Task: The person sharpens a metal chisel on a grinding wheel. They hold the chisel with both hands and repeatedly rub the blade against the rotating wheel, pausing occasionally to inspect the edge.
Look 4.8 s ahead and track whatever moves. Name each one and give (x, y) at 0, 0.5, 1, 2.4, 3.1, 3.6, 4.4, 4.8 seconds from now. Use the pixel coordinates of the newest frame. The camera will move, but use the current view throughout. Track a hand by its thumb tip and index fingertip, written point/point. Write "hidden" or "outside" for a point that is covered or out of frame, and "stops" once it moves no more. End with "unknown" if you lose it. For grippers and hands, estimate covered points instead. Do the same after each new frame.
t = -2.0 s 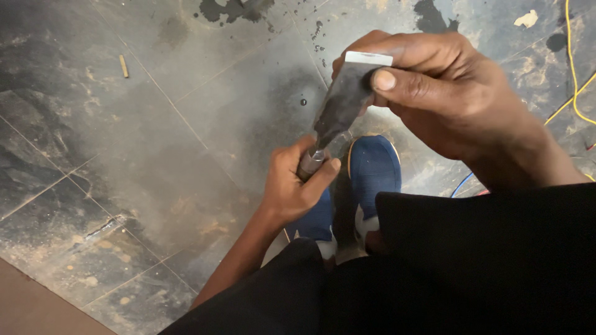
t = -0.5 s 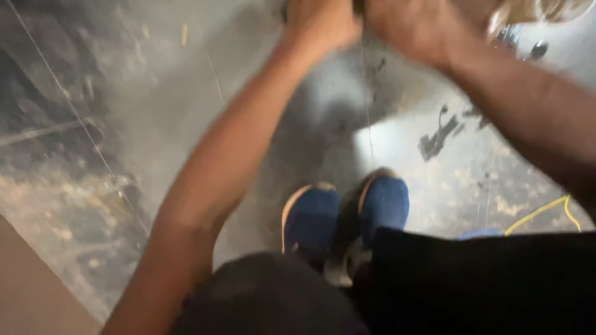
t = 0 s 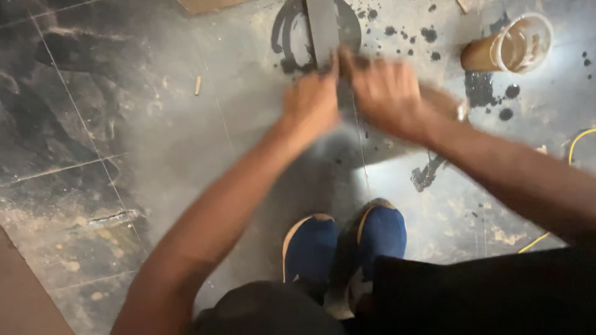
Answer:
metal chisel with wooden handle: (396, 86) (394, 87) (392, 60) (393, 56) (389, 49) (406, 82) (392, 55) (389, 37)
left hand: (327, 97)/(331, 31) (317, 105)/(327, 42) (311, 84)/(322, 20) (327, 78)/(328, 36) (323, 74)/(326, 27) (322, 66)/(327, 14) (321, 67)/(324, 15) (318, 73)/(319, 29)
right hand: (367, 77)/(350, 43) (365, 73)/(344, 34) (358, 55)/(346, 30) (354, 49)/(350, 18) (357, 42)/(349, 15) (366, 54)/(350, 14) (355, 51)/(345, 13) (347, 47)/(341, 17)

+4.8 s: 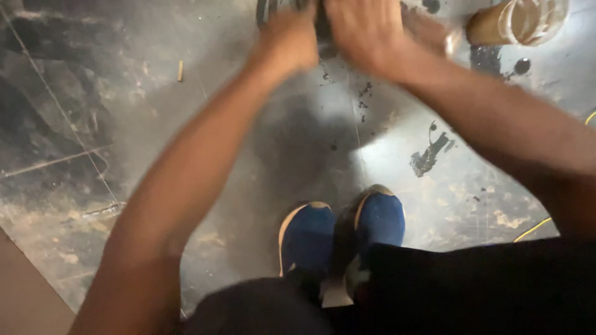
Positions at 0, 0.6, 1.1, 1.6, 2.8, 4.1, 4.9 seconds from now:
metal chisel with wooden handle: (384, 17) (389, 69) (370, 42) outside (417, 14) (394, 31) (394, 33)
left hand: (312, 61)/(310, 13) (307, 61)/outside (312, 71)/(308, 15) (310, 52)/(307, 4) (318, 70)/(320, 8) (322, 58)/(319, 18) (321, 36)/(315, 28)
right hand: (338, 31)/outside (348, 43)/(336, 5) (340, 39)/(332, 16) (345, 59)/(334, 26) (338, 18)/(338, 11) (350, 30)/outside (353, 40)/(341, 10)

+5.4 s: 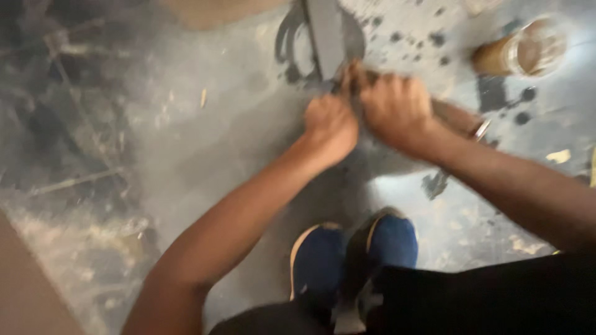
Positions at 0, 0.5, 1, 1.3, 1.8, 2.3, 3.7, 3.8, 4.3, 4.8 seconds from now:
metal chisel with wooden handle: (410, 102) (375, 57) (395, 45) (381, 70) (392, 36) (397, 70) (391, 64) (383, 47) (383, 32) (375, 164)
left hand: (329, 83)/(330, 57) (322, 92)/(319, 71) (316, 95)/(314, 54) (317, 103)/(312, 69) (321, 91)/(318, 41) (327, 84)/(326, 39) (331, 92)/(327, 38) (329, 84)/(323, 34) (305, 69)/(308, 13) (383, 192)/(372, 188)
right hand: (365, 88)/(359, 54) (345, 61)/(339, 41) (342, 70)/(342, 53) (345, 78)/(340, 53) (341, 58)/(337, 41) (359, 71)/(351, 45) (349, 62)/(347, 46) (347, 57)/(348, 46) (339, 32)/(340, 19) (414, 135)/(379, 118)

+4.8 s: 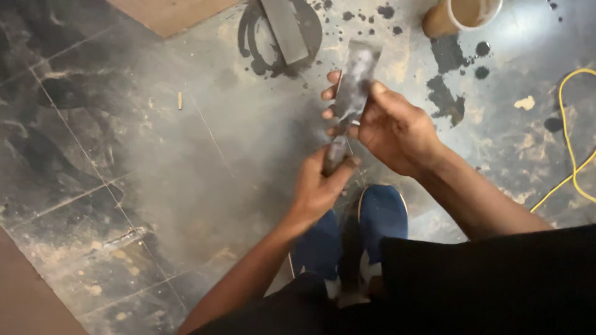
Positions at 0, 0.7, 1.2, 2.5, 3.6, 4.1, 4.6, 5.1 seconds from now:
metal chisel with wooden handle: (344, 126) (326, 142) (321, 141) (327, 144) stops
left hand: (357, 153)/(349, 152) (325, 161)/(314, 170) (317, 158)/(305, 167) (315, 164)/(307, 162) stops
right hand: (369, 87)/(336, 78) (367, 101)/(355, 79) (381, 96)/(372, 88) (389, 99)/(387, 89) (390, 101)/(386, 90) (390, 104)/(388, 92) (389, 103)/(389, 90) (384, 105)/(386, 84)

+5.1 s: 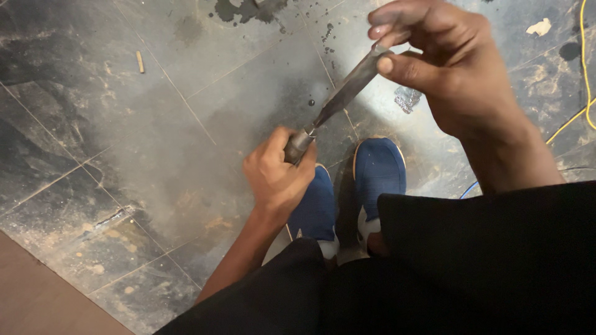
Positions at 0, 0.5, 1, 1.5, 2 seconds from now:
metal chisel with wooden handle: (320, 120) (317, 112) (320, 112) (314, 101) (315, 88)
left hand: (309, 141)/(299, 139) (308, 135)/(297, 138) (307, 135)/(293, 138) (305, 129)/(291, 131) (319, 132)/(304, 123)
right hand: (381, 68)/(381, 40) (389, 47)/(391, 20) outside outside outside

